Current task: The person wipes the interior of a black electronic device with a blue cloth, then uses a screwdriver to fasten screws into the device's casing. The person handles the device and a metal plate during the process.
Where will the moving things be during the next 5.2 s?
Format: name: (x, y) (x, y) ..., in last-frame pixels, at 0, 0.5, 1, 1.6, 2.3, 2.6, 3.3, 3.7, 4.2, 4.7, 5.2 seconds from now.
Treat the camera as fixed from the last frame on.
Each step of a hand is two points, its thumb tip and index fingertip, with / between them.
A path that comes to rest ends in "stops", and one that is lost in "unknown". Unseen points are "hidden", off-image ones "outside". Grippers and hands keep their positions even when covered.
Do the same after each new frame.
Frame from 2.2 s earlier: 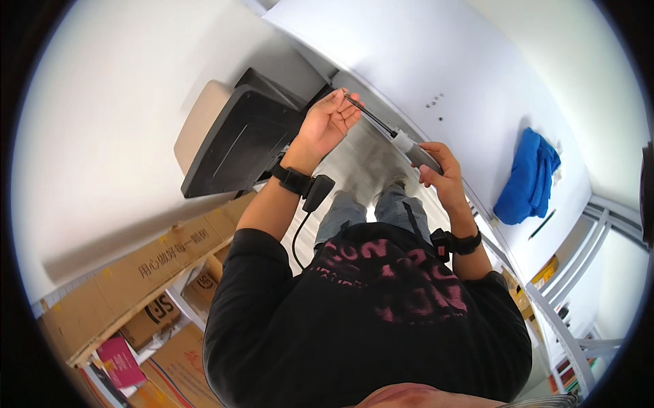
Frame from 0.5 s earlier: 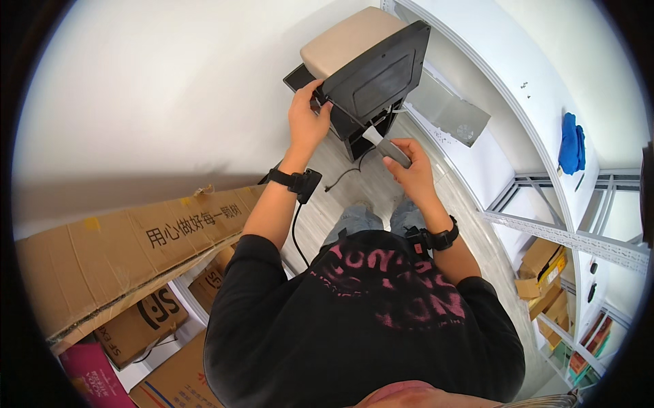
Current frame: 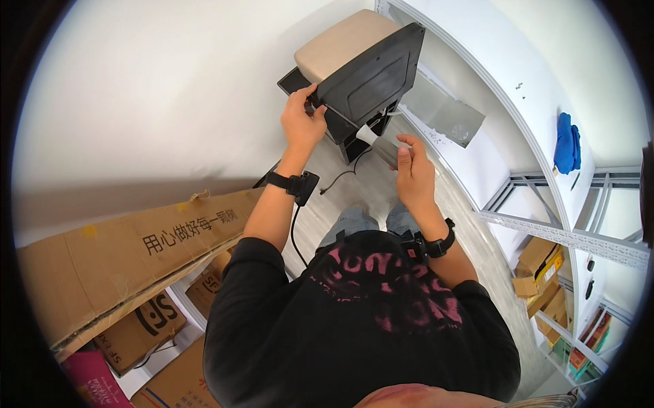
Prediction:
gray-handled screwdriver: (367, 135) (362, 134) (364, 134) (364, 131) (364, 134) (417, 135) (552, 142) (549, 124) (533, 115) (508, 91) (490, 84)
small silver screw: (515, 87) (515, 87) (515, 87) (515, 87) (515, 87) (515, 87) (515, 87) (515, 87) (507, 78) (481, 52) (446, 52)
left hand: (321, 108)/(314, 87) (319, 107)/(312, 86) (319, 106)/(312, 86) (318, 106)/(312, 86) (318, 106)/(311, 85) (323, 98)/(315, 79) (593, 141)/(599, 136) (510, 87)/(512, 80) (500, 69)/(501, 71) (471, 49)/(476, 51) (436, 52)/(441, 53)
right hand: (388, 160)/(402, 139) (386, 157)/(400, 141) (383, 157)/(402, 140) (388, 153)/(403, 141) (396, 147)/(393, 167) (449, 151)/(439, 165) (562, 163)/(553, 160) (559, 143)/(551, 142) (547, 130)/(541, 128) (526, 105)/(520, 105) (507, 104)/(511, 93)

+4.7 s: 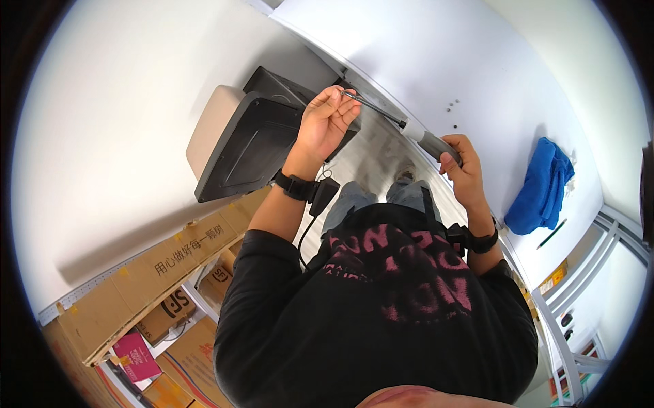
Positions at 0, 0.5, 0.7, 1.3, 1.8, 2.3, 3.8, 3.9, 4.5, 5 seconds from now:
gray-handled screwdriver: (413, 131) (355, 144) (343, 153) (322, 135) (308, 131) (304, 128) (294, 132) (298, 127) (300, 129) (386, 135)
small silver screw: (344, 93) (292, 116) (284, 123) hidden hidden hidden hidden hidden hidden hidden
left hand: (332, 91)/(340, 91) (285, 115)/(292, 114) (279, 121)/(285, 120) (253, 106)/(242, 88) (261, 105)/(258, 88) stops
right hand: (442, 153)/(441, 145) (380, 171)/(390, 152) (367, 178)/(375, 160) (343, 158)/(350, 147) (327, 155)/(336, 145) (324, 156)/(340, 137) (314, 151)/(342, 131) (319, 150)/(342, 129) (326, 144)/(336, 141) (422, 164)/(411, 150)

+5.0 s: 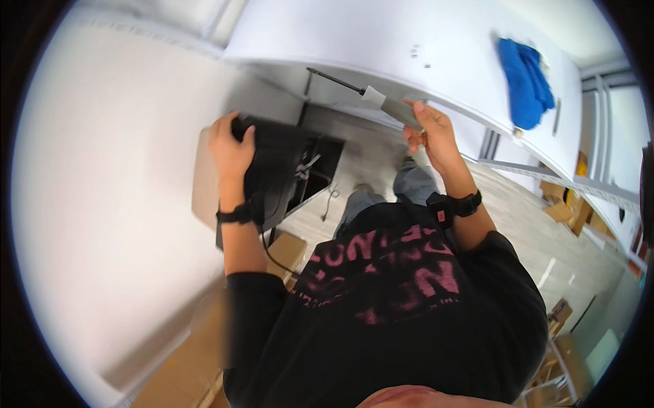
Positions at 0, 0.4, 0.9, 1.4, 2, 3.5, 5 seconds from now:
gray-handled screwdriver: (374, 97) (462, 99) (460, 99) (415, 97) (391, 114) (302, 235) (296, 231)
small silver screw: (414, 56) (414, 56) (408, 58) (349, 71) (328, 112) (265, 226) hidden
left hand: (248, 126)/(236, 110) (386, 73)/(382, 60) (404, 62)/(402, 59) (338, 77)/(346, 76) (318, 116)/(325, 114) (265, 226)/(268, 224) (264, 219)/(254, 218)
right hand: (417, 103)/(401, 103) (473, 124)/(465, 115) (474, 125)/(469, 110) (443, 116)/(428, 96) (423, 124)/(405, 107) (317, 243)/(315, 233) (313, 239)/(319, 226)

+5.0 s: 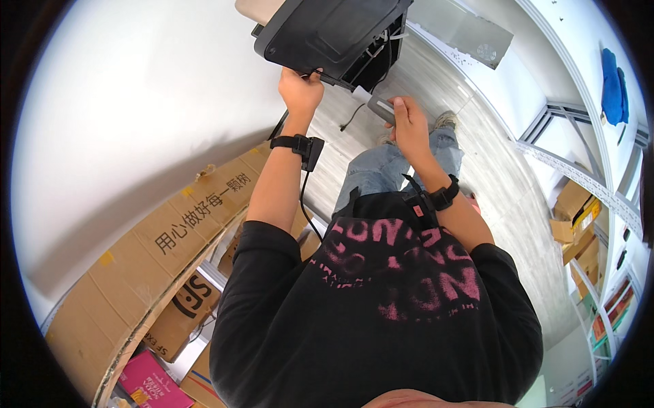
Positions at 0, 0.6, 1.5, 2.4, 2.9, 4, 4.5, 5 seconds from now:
gray-handled screwdriver: (362, 95) (364, 92) (362, 94) (501, 89) (564, 69) (554, 31) (530, 25) (494, 22)
small silver screw: (552, 2) (552, 2) (552, 2) (552, 2) (552, 2) outside outside outside
left hand: (317, 71)/(304, 64) (315, 72)/(304, 65) (316, 72)/(305, 65) (333, 101)/(322, 100) (504, 12)/(502, 5) outside outside outside
right hand: (384, 112)/(394, 102) (392, 108)/(403, 94) (385, 110)/(389, 101) (513, 119)/(506, 115) (574, 94)/(571, 82) (570, 57)/(564, 44) (548, 52)/(544, 36) (514, 42)/(506, 31)

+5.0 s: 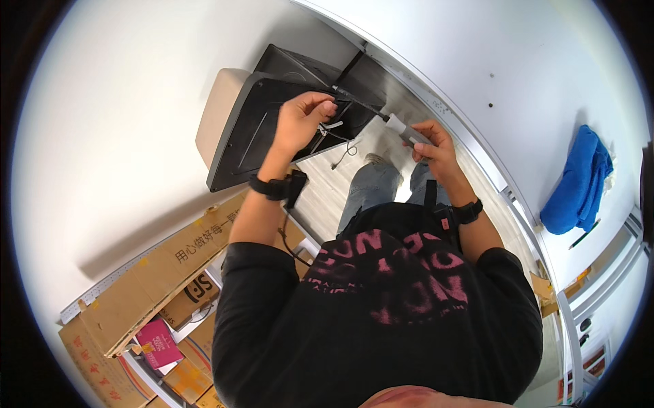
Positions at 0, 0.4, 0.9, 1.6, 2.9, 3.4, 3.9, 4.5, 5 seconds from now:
gray-handled screwdriver: (395, 124) (371, 119) (349, 122) (339, 120) stops
left hand: (326, 102)/(329, 97) (286, 87)/(284, 86) (293, 90)/(284, 87) (291, 90)/(286, 89) (292, 89)/(291, 88) stops
right hand: (415, 146)/(413, 129) (385, 139)/(387, 124) (360, 142)/(364, 128) (351, 141)/(360, 127) (345, 131)/(355, 129) (341, 131)/(350, 130) (341, 133)/(349, 129) (339, 137)/(352, 126) (340, 129)/(346, 127)

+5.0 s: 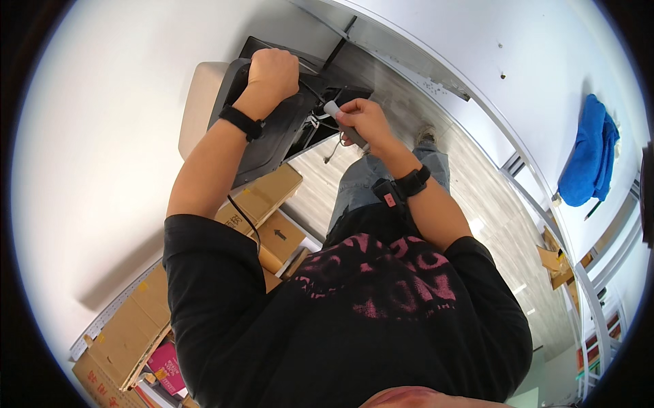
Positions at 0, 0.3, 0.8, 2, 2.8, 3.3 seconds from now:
gray-handled screwdriver: (332, 109) (332, 111) (346, 119) (495, 120) (364, 172) (334, 199)
small silver screw: (500, 45) (500, 45) (500, 45) (454, 34) (316, 157) (296, 184)
left hand: (285, 75)/(281, 76) (286, 75)/(282, 76) (290, 74)/(278, 74) (443, 29)/(450, 36) (310, 152)/(316, 152) (294, 179)/(299, 180)
right hand: (338, 116)/(343, 113) (338, 112)/(343, 109) (345, 137)/(350, 126) (495, 153)/(501, 123) (381, 188)/(371, 169) (342, 212)/(339, 198)

